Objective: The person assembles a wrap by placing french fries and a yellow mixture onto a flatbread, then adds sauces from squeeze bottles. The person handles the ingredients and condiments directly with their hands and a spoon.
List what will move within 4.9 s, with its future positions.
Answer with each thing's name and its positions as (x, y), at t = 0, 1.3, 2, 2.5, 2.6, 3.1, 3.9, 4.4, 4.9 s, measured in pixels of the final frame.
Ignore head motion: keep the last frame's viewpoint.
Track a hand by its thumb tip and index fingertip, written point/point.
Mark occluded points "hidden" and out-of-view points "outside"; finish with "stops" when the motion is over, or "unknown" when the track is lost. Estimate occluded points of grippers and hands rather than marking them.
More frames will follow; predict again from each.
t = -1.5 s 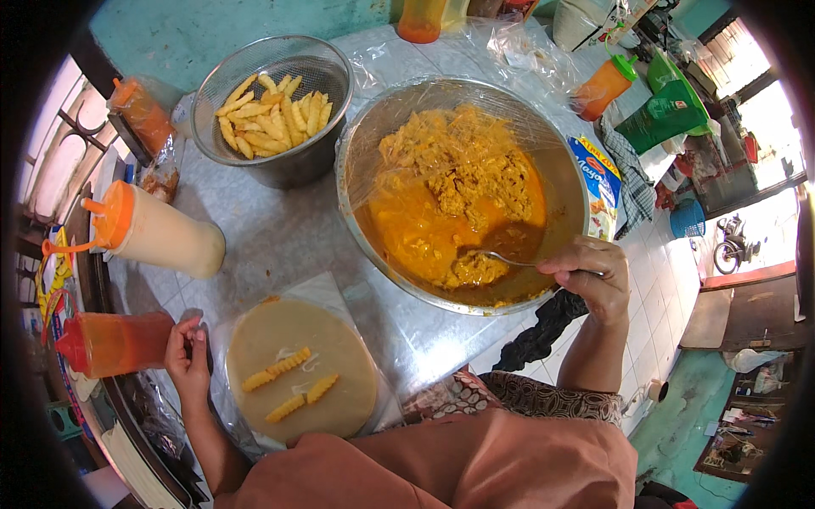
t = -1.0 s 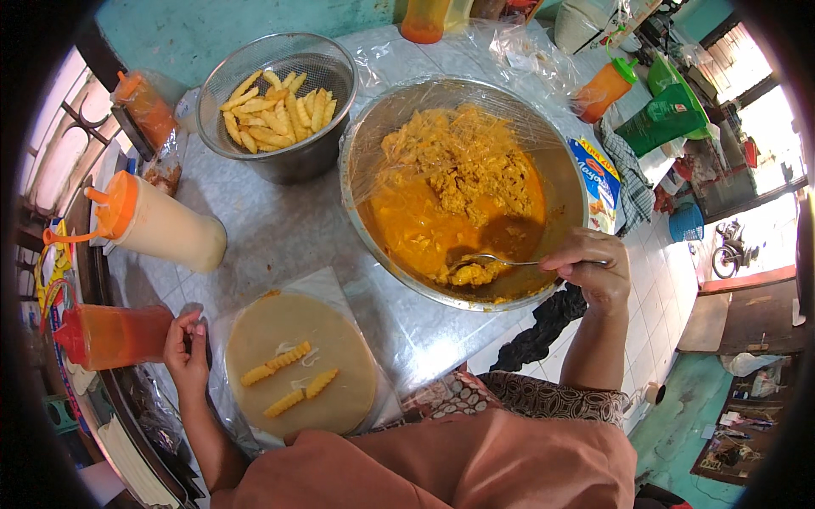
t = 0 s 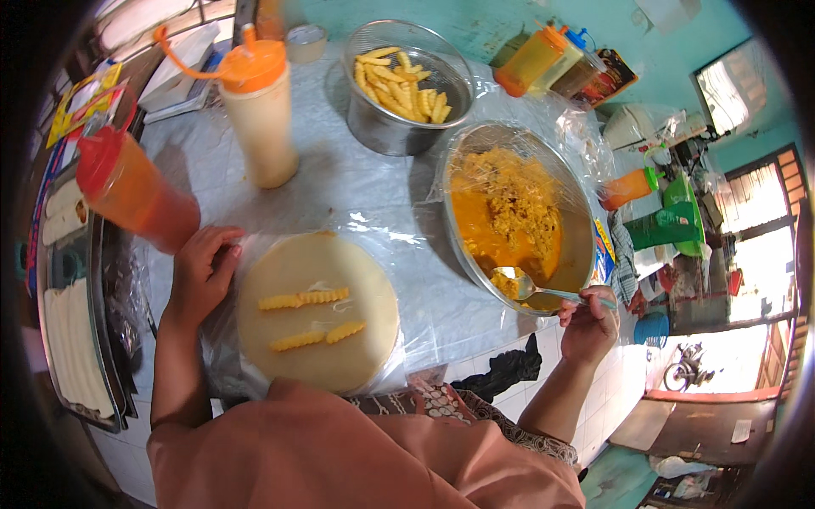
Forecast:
metal spoon: (548, 291) (562, 279) (548, 304) (546, 306) (547, 310) (550, 312) (379, 319) (355, 346) (539, 267)
left hand: (235, 250)/(237, 236) (277, 368)/(283, 274) (274, 364)/(277, 269) (268, 345)/(263, 257) (268, 344)/(264, 256) (268, 347)/(265, 260) (281, 355)/(285, 264) (280, 353)/(283, 262) (256, 310)/(243, 233)
right hand: (599, 297)/(589, 291) (589, 310)/(588, 294) (592, 317)/(587, 307) (589, 325)/(584, 312) (585, 332)/(580, 320) (591, 332)/(584, 322) (437, 338)/(422, 326) (404, 380)/(383, 366) (560, 301)/(557, 286)

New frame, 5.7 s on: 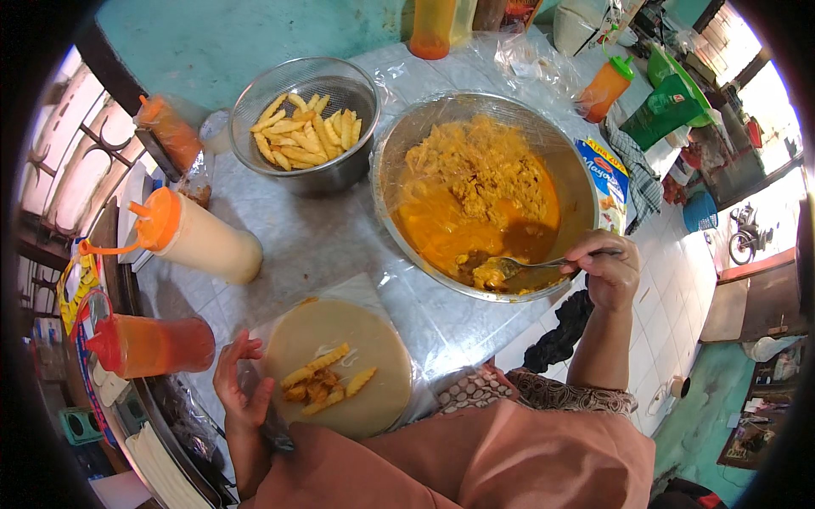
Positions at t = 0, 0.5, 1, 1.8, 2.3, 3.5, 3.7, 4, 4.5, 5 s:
metal spoon: (540, 265) (523, 294) (531, 269) (403, 355) (408, 353) (546, 239) (534, 250) (536, 251) (539, 267) (542, 282)
left hand: (273, 381)/(242, 332) (277, 388)/(246, 340) (280, 393)/(247, 346) (332, 410)/(290, 346) (330, 414)/(289, 345) (267, 384)/(228, 329) (268, 383)/(229, 330) (270, 385)/(230, 331) (270, 388)/(230, 334) (278, 398)/(237, 349)
right hand: (581, 265)/(569, 256) (567, 312)/(559, 299) (584, 271)/(569, 262) (448, 359)/(430, 355) (490, 379)/(472, 368) (587, 251)/(577, 238) (575, 254)/(563, 245) (571, 254)/(557, 245) (591, 264)/(578, 254) (594, 296)/(582, 287)

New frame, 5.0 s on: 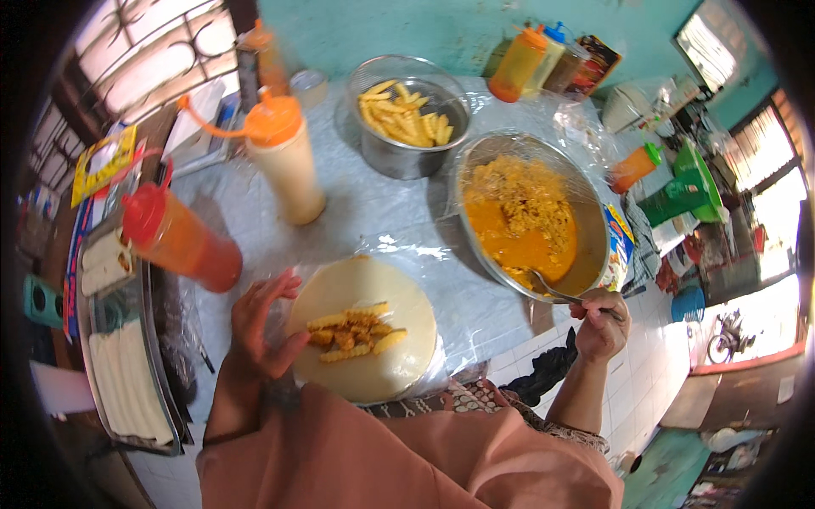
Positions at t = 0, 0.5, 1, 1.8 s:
metal spoon: (559, 295) (570, 260) (444, 320) (581, 269)
left hand: (304, 335)/(289, 271) (328, 357)/(319, 289) (347, 372)/(347, 296) (285, 309)/(271, 264)
right hand: (597, 313)/(589, 305) (613, 263)/(602, 258) (497, 339)/(479, 330) (603, 286)/(598, 277)

